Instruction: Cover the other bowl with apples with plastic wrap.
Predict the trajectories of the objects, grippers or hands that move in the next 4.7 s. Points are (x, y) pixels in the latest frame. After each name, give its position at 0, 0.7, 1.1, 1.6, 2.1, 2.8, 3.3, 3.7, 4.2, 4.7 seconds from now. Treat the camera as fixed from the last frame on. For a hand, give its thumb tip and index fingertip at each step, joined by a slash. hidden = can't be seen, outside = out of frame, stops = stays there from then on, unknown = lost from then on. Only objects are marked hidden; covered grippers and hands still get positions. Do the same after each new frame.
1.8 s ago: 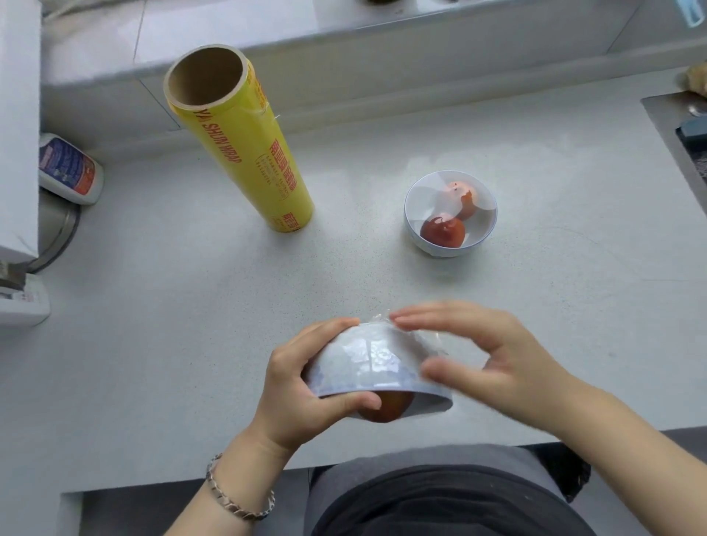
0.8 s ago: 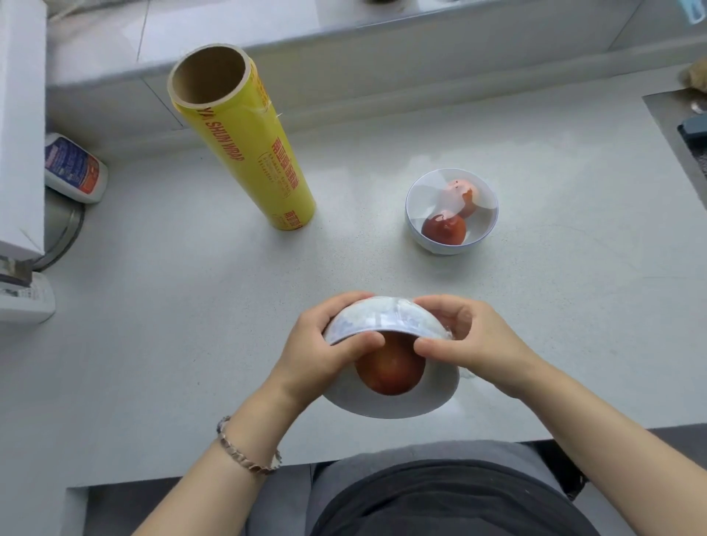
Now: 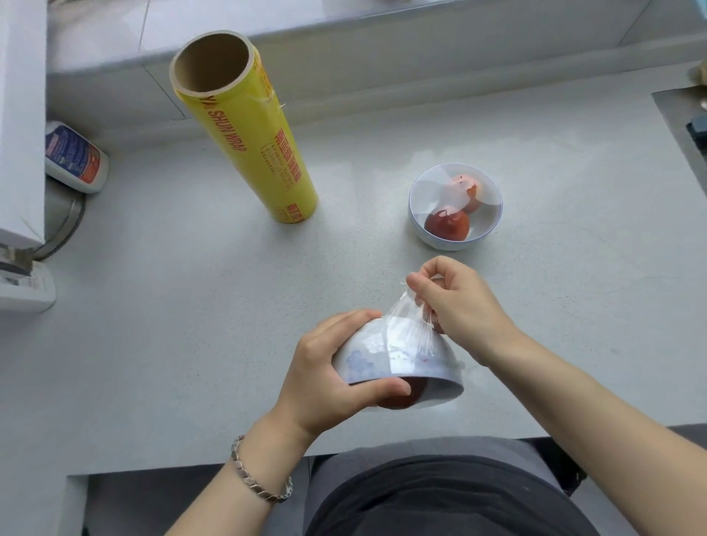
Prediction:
plastic-wrapped white bowl with one apple: (397, 361) (391, 374) (384, 360) (386, 361) (408, 373) (383, 375) (386, 379) (384, 375) (385, 366) (392, 369)
left hand: (412, 379)/(388, 314) (403, 403)/(379, 318) (396, 383)/(372, 305) (368, 343)/(366, 307) (412, 367)/(392, 310) (395, 383)/(378, 318) (411, 382)/(392, 323) (407, 382)/(388, 319) (398, 372)/(383, 308) (405, 366)/(395, 314)
right hand: (403, 271)/(415, 285) (395, 329)/(420, 323) (394, 387)/(376, 318) (413, 391)/(388, 324) (415, 357)/(390, 327) (401, 300)/(413, 315) (369, 331)/(401, 355) (380, 307)/(394, 335) (373, 291)/(390, 307) (386, 301)/(413, 312)

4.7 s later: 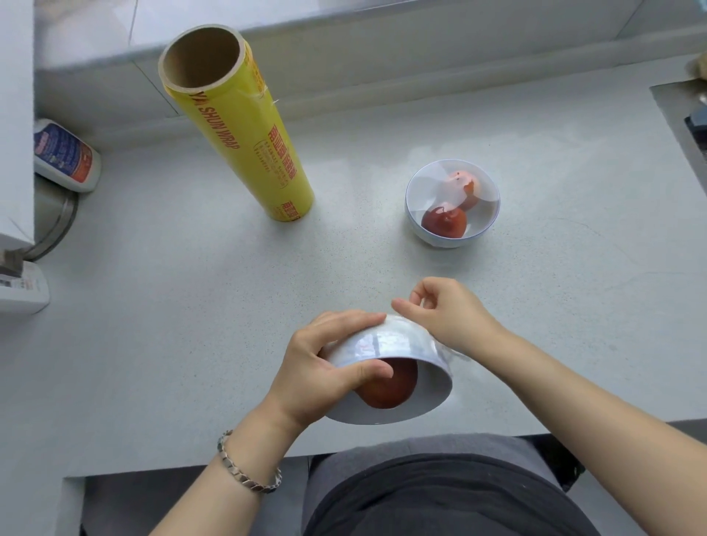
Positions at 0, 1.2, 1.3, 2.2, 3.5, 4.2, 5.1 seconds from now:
plastic-wrapped white bowl with one apple: (389, 369) (387, 370) (390, 373) (393, 362) (391, 368) (396, 366) (400, 383)
left hand: (401, 367)/(392, 314) (392, 362)/(378, 317) (395, 376)/(384, 322) (395, 369)/(382, 294) (376, 339)/(365, 301) (373, 312)/(385, 313) (405, 360)/(389, 330)
right hand: (383, 300)/(410, 311) (409, 292)/(420, 306) (400, 291)/(413, 306) (403, 313)/(410, 313) (408, 290)/(366, 300) (422, 343)/(412, 319) (407, 321)/(418, 333)

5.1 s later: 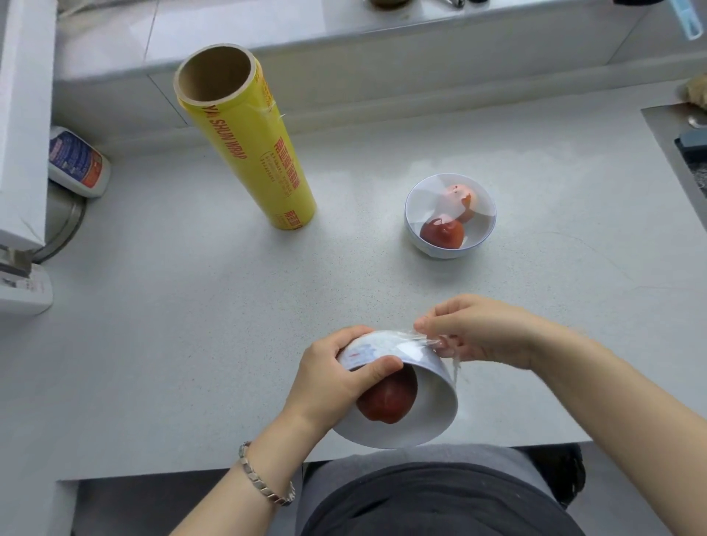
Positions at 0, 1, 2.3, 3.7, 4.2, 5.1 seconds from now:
plastic-wrapped white bowl with one apple: (395, 388) (407, 375) (394, 364) (388, 364) (382, 359) (391, 375)
left hand: (400, 364)/(386, 335) (416, 374)/(392, 317) (363, 317)/(372, 312) (416, 373)/(378, 323) (409, 377)/(372, 324) (410, 387)/(388, 330)
right hand: (404, 327)/(414, 339) (389, 318)/(406, 332) (412, 354)/(391, 320) (399, 309)/(410, 329) (384, 327)/(396, 350) (396, 306)/(412, 321)

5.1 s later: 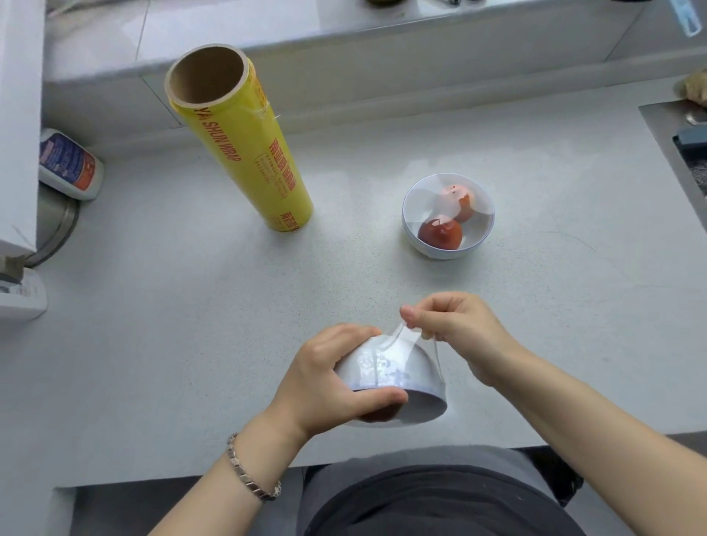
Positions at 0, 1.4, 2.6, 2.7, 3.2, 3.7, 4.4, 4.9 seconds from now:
plastic-wrapped white bowl with one apple: (390, 380) (369, 359) (394, 376) (391, 374) (385, 378) (395, 387) stops
left hand: (409, 393)/(386, 334) (340, 335)/(339, 309) (381, 342)/(380, 325) (383, 349)/(378, 325) (401, 378)/(375, 332) (407, 378)/(390, 340) (412, 372)/(396, 332) (393, 353)/(396, 327)
right hand: (394, 310)/(411, 325) (415, 332)/(406, 313) (426, 325)/(417, 316) (418, 334)/(412, 327) (408, 333)/(414, 350) (392, 340)/(426, 360) (376, 311)/(403, 321) (396, 339)/(362, 323)

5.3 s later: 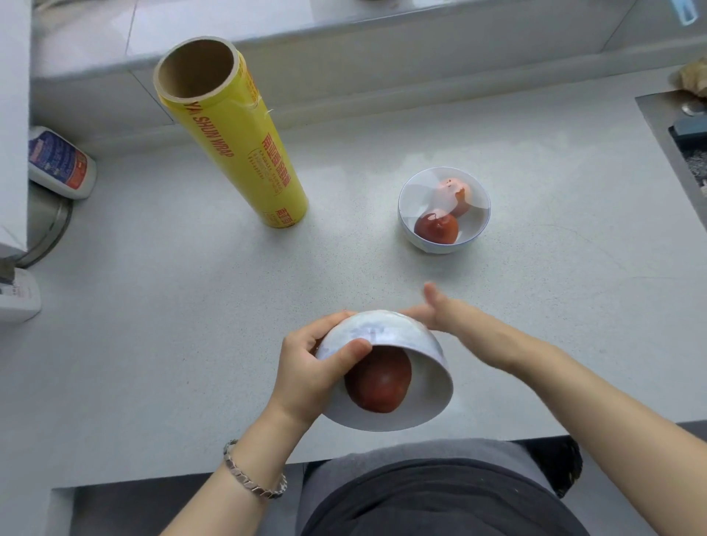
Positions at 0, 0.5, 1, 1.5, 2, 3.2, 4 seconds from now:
plastic-wrapped white bowl with one apple: (384, 370) (380, 372) (375, 394) (380, 378) (384, 373) (357, 264) (346, 227)
left hand: (369, 342)/(372, 324) (363, 330)/(373, 327) (363, 352)/(378, 343) (358, 332)/(372, 318) (361, 327)/(372, 332) (298, 225)/(318, 254) (328, 291)/(333, 303)
right hand: (420, 275)/(376, 317) (407, 327)/(406, 327) (408, 352)/(421, 363) (395, 330)/(396, 334) (405, 293)/(368, 301) (397, 270)/(387, 264) (385, 247)/(380, 262)

